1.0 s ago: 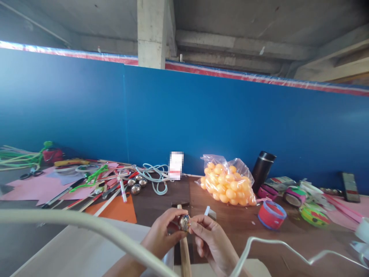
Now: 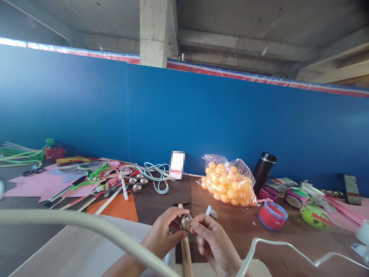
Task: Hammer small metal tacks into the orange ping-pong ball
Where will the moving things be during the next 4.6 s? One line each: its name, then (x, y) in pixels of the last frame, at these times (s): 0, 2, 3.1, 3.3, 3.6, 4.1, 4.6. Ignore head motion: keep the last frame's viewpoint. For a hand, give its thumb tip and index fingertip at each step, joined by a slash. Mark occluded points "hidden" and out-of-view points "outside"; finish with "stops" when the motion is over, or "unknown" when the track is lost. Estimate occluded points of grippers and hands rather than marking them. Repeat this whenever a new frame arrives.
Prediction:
orange ping-pong ball with shiny metal covering: (187, 222) (176, 207) (163, 197) (162, 196) (162, 196) (163, 193) (161, 193)
wooden-handled hammer: (186, 248) (185, 238) (188, 217) (185, 221) (185, 221) (186, 216) (183, 219)
left hand: (186, 233)/(189, 214) (177, 214)/(177, 200) (165, 199)/(163, 193) (165, 198)/(163, 193) (165, 198)/(162, 191) (164, 197)/(161, 188) (165, 196)/(160, 188)
right hand: (194, 220)/(196, 226) (186, 265)/(189, 246) (195, 246)/(189, 218) (196, 249)/(188, 218) (196, 249)/(188, 219) (197, 246)/(191, 216) (196, 248)/(188, 218)

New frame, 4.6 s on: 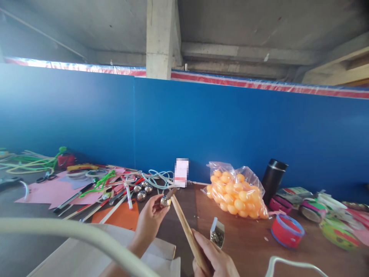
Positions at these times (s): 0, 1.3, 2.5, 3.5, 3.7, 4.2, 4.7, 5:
orange ping-pong ball with shiny metal covering: (165, 202) (164, 202) (166, 202) (170, 205) (172, 208) (175, 211) (176, 213) (178, 214)
wooden-handled hammer: (188, 232) (190, 230) (190, 229) (191, 246) (189, 250) stops
left hand: (169, 206)/(164, 197) (168, 206)/(164, 197) (169, 206)/(165, 197) (172, 210)/(169, 199) (174, 213)/(171, 202) (176, 216)/(174, 205) (177, 218)/(176, 206) (178, 219)/(177, 207)
right hand: (202, 266)/(193, 230) (202, 262)/(194, 231) (201, 261)/(194, 230) (197, 258)/(194, 263) (201, 250)/(203, 266) (221, 232)/(218, 234) (221, 233)/(220, 237) (222, 227)/(222, 235)

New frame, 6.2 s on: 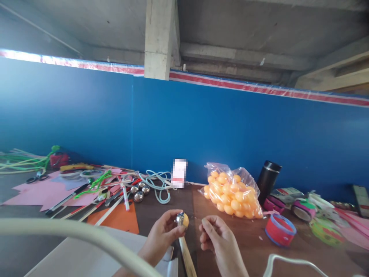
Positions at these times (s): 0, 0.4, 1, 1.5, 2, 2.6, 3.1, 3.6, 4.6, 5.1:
small metal tack: (197, 219) (190, 213) (188, 220) (187, 223) stops
left hand: (184, 228)/(182, 214) (183, 227)/(180, 211) (183, 229)/(182, 213) (185, 231)/(182, 214) (185, 231)/(184, 216) (186, 235)/(184, 216) stops
right hand: (204, 219)/(203, 226) (193, 208)/(192, 217) (194, 219)/(192, 222) (192, 221)/(190, 225) (190, 223)/(188, 225) (192, 222)/(191, 229) stops

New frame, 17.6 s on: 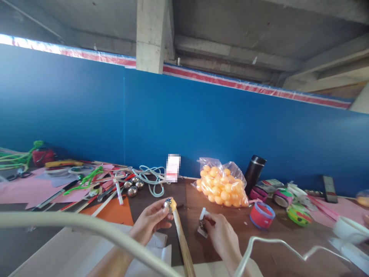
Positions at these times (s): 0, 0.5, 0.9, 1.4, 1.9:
orange ping-pong ball with shiny metal covering: (170, 205) (172, 207) (173, 209) (173, 210) (177, 215)
small metal tack: hidden hidden hidden (208, 210) (198, 212)
left hand: (168, 208)/(173, 200) (170, 211)/(174, 204) (172, 211)/(175, 203) (172, 212)/(175, 204) (176, 217)/(180, 208)
right hand: (209, 220)/(205, 222) (207, 222)/(204, 224) (208, 221)/(204, 223) (209, 210)/(209, 213) (201, 211)/(200, 217)

